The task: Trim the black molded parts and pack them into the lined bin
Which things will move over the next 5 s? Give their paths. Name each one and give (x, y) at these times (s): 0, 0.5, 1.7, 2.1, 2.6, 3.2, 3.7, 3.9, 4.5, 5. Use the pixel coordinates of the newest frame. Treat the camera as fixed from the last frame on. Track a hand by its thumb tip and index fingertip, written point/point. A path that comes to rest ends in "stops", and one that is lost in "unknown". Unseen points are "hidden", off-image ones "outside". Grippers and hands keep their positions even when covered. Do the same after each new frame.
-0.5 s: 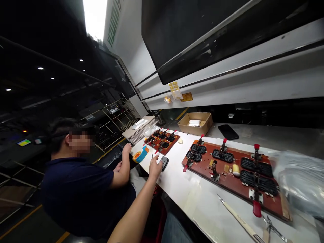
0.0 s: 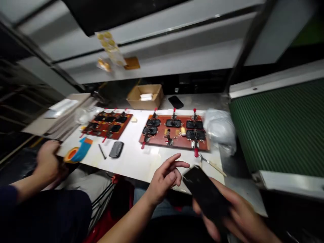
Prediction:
black molded part: (207, 194) (163, 168) (172, 130) stops
black molded part: (195, 135) (195, 135) (195, 135) (195, 135) (195, 135) (195, 135) (192, 137) (177, 136) (159, 174) (164, 179)
cream-handled cutters: (204, 161) (204, 161) (204, 161) (204, 161) (204, 161) (204, 161) (204, 161) (204, 161) (208, 159) (223, 162)
left hand: (175, 173)/(177, 155) (154, 166)/(150, 153) (170, 129)/(167, 123) (169, 140)/(163, 148) (171, 147)/(168, 157) (167, 147)/(164, 156) (156, 150)/(158, 157) (150, 155)/(156, 148) (160, 178)/(161, 161) (165, 182)/(165, 162)
right hand: (204, 180)/(190, 184) (175, 163)/(172, 170) (172, 173)/(170, 173) (173, 173)/(171, 174) (188, 156)/(190, 149) (192, 141)/(196, 137) (186, 126)/(187, 127) (165, 143)/(165, 143) (204, 171)/(214, 155) (217, 173)/(226, 158)

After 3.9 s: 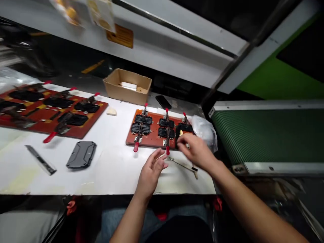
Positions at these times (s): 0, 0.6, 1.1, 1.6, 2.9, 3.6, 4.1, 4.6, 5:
black molded part: (183, 138) (165, 183) (172, 187) (167, 193) (159, 194) (167, 189) (142, 123) (169, 28) (170, 186)
cream-handled cutters: (195, 172) (193, 159) (205, 160) (208, 172) (201, 170) (207, 151) (205, 157) stops
cream-handled trimming knife: (183, 165) (183, 165) (183, 165) (183, 165) (183, 165) (183, 165) (190, 174) (191, 174) (192, 184)
left hand: (162, 160)/(162, 152) (180, 185)/(168, 166) (187, 188)/(173, 166) (177, 191)/(166, 169) (172, 197)/(162, 172) (181, 201)/(169, 172) (155, 130)/(140, 104) (176, 36)/(164, 48) (186, 193)/(178, 171)
right hand: (179, 145)/(177, 145) (201, 171)/(206, 155) (212, 171)/(215, 157) (217, 178)/(215, 163) (206, 173)/(203, 163) (203, 161)/(198, 158) (196, 176)/(192, 171) (196, 176)/(195, 174) (203, 190)/(193, 179)

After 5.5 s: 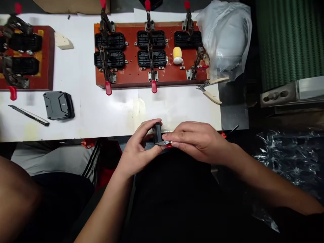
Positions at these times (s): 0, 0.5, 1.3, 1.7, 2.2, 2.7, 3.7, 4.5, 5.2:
black molded part: (157, 133) (163, 140) (170, 133) (165, 136) (166, 137) (170, 144) (139, 117) (151, 117) (153, 114)
cream-handled trimming knife: (170, 142) (176, 122) (186, 132) (178, 144) (176, 146) (190, 109) (200, 109) stops
yellow polishing tool with white tip: (178, 55) (178, 55) (178, 55) (178, 55) (178, 55) (178, 55) (163, 56) (154, 105) (158, 112)
left hand: (165, 146)/(160, 122) (170, 155)/(168, 129) (173, 146)/(167, 118) (170, 146)/(168, 122) (170, 149)/(170, 125) (175, 156)/(176, 131) (144, 125)/(131, 99) (156, 129)/(148, 103) (160, 131)/(152, 104)
right hand: (176, 145)/(163, 140) (180, 128)/(172, 122) (177, 138)/(179, 137) (188, 145)/(175, 137) (183, 148)/(173, 141) (191, 110)/(189, 106) (164, 64)/(164, 56) (152, 110)/(156, 107) (158, 118)/(159, 114)

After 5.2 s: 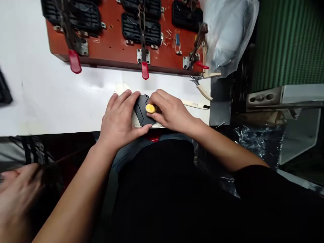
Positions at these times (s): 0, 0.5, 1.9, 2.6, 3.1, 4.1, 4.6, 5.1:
black molded part: (144, 111) (149, 114) (148, 120) (148, 114) (147, 117) (120, 109) (168, 161) (123, 158)
yellow polishing tool with white tip: (150, 109) (157, 123) (167, 126) (158, 121) (154, 117) (166, 34) stops
red air blow gun: (210, 135) (210, 135) (210, 135) (210, 135) (210, 135) (210, 135) (206, 137) (209, 161)
left hand: (152, 130)/(143, 99) (153, 131)/(145, 99) (153, 134)/(143, 103) (150, 128)/(144, 99) (147, 126)/(146, 98) (122, 113)/(112, 88) (166, 171)/(162, 139) (130, 163)/(112, 147)
right hand: (150, 116)/(151, 111) (156, 120)/(150, 117) (157, 128)/(155, 124) (153, 120)/(155, 116) (153, 121)/(153, 108) (176, 140)/(172, 143) (200, 132)/(200, 134) (200, 160)/(196, 150)

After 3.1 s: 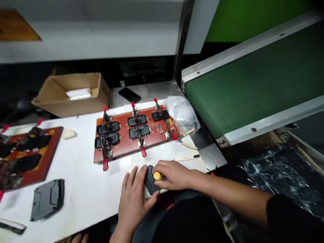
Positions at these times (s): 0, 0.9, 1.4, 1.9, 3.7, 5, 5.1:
black molded part: (151, 180) (131, 182) (179, 224) (139, 236) (155, 180) (149, 172) (149, 173)
yellow polishing tool with white tip: (157, 176) (152, 121) stops
red air blow gun: (212, 173) (212, 173) (216, 178) (228, 211) (214, 174) stops
left hand: (154, 188)/(147, 166) (132, 185)/(126, 168) (178, 239)/(167, 198) (147, 242)/(128, 222) (155, 179)/(143, 169) (148, 180)/(146, 168) (148, 180)/(146, 168)
right hand: (156, 183)/(154, 171) (178, 196)/(177, 200) (209, 174)/(211, 176) (220, 214)/(212, 199) (213, 191)/(212, 192) (178, 115)/(175, 112) (178, 114)/(175, 110)

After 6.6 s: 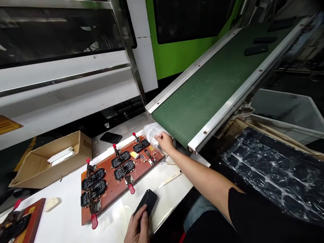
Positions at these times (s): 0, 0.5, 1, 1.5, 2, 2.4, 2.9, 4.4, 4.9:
black molded part: (145, 206) (144, 204) (152, 206) (147, 219) outside (137, 234) (147, 221) (302, 185) hidden
small clear plastic bag: (155, 139) (163, 155) (155, 202) (148, 211) (149, 228) (141, 223) (147, 213) (299, 185) hidden
left hand: (145, 213)/(145, 207) (145, 211)/(143, 208) (154, 210)/(155, 214) (149, 217)/(150, 220) outside (136, 237)/(133, 233) (150, 240)/(144, 220) unknown
right hand: (155, 135)/(159, 139) (166, 159)/(167, 159) (159, 201)/(159, 203) (153, 205)/(154, 206) (148, 214)/(148, 217) (151, 229)/(148, 234) (147, 242)/outside (288, 174)/(296, 184) unknown

